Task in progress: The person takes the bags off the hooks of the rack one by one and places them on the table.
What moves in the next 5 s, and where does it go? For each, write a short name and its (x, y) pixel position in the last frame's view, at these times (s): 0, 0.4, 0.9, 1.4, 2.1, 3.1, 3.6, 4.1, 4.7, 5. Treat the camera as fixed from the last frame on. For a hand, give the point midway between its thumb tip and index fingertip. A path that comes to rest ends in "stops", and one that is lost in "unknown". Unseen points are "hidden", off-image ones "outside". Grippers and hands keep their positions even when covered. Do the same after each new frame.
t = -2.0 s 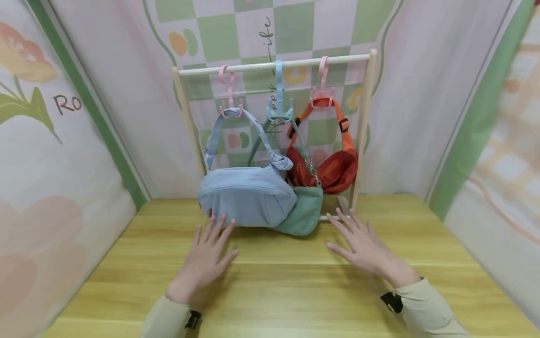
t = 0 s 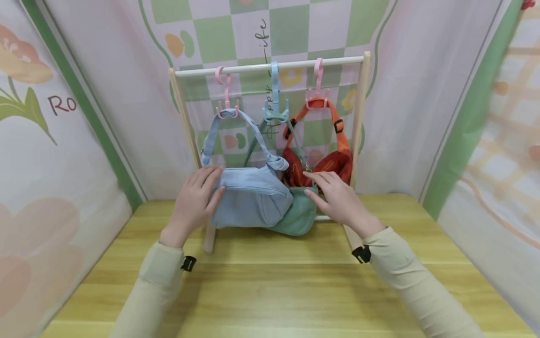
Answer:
left hand: (234, 178) (233, 169) (230, 156) (229, 140) (231, 117) (224, 95) (224, 84) (224, 79) stops
right hand: (315, 183) (312, 175) (304, 162) (300, 154) (292, 148) (284, 143) (279, 140) (276, 138) stops

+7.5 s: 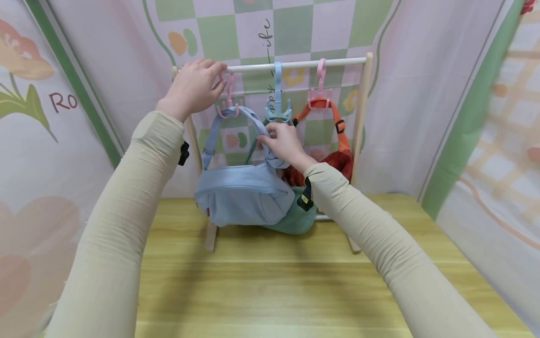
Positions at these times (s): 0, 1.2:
light blue shoulder bag: (246, 192) (254, 184)
right hand: (270, 138) (267, 117)

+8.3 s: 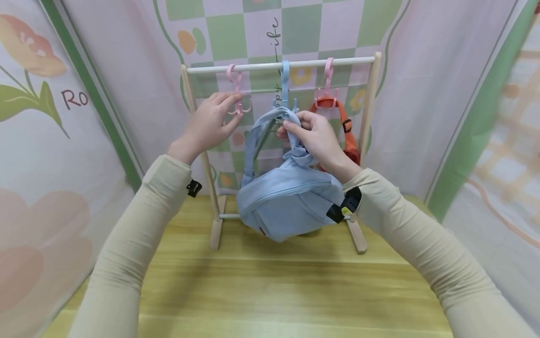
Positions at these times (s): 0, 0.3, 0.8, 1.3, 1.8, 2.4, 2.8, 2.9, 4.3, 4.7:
light blue shoulder bag: (289, 198) (289, 199) (288, 201) (289, 203) (292, 206) (290, 209) (288, 211) (288, 212) (287, 220) (286, 223)
left hand: (256, 106) (263, 117) (270, 129) (273, 139) (272, 148) (272, 150) (272, 151) (273, 151) (273, 157) (271, 159)
right hand: (295, 123) (295, 124) (295, 126) (297, 128) (304, 130) (312, 138) (316, 142) (317, 143) (327, 156) (327, 159)

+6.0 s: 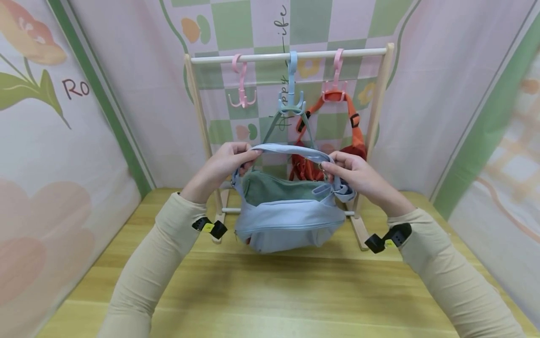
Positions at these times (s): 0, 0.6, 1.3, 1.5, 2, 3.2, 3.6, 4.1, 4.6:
light blue shoulder bag: (289, 223) (290, 224) (290, 226) (291, 227) (290, 228) (291, 230) (289, 229) (284, 230) (282, 236)
left hand: (266, 157) (264, 160) (261, 168) (260, 169) (258, 170) (257, 171) (254, 168) (252, 167) (250, 172)
right hand: (337, 169) (338, 173) (339, 178) (341, 178) (344, 179) (347, 180) (345, 185) stops

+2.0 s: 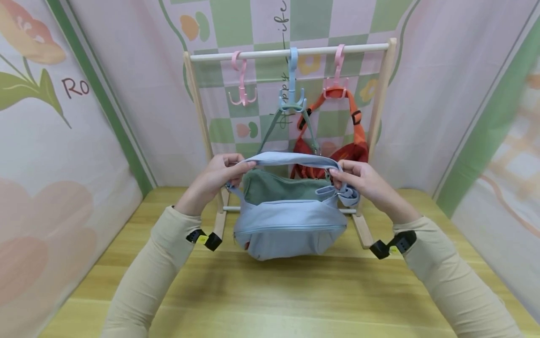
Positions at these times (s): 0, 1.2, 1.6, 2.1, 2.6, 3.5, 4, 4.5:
light blue shoulder bag: (290, 227) (291, 228) (289, 228) (285, 229) (282, 235) (272, 239) (264, 245) (257, 250)
left hand: (258, 169) (257, 169) (254, 166) (253, 166) (250, 170) (238, 176) (229, 180) (222, 183)
right hand: (345, 177) (349, 178) (347, 183) (344, 183) (342, 183) (329, 187) (319, 190) (310, 195)

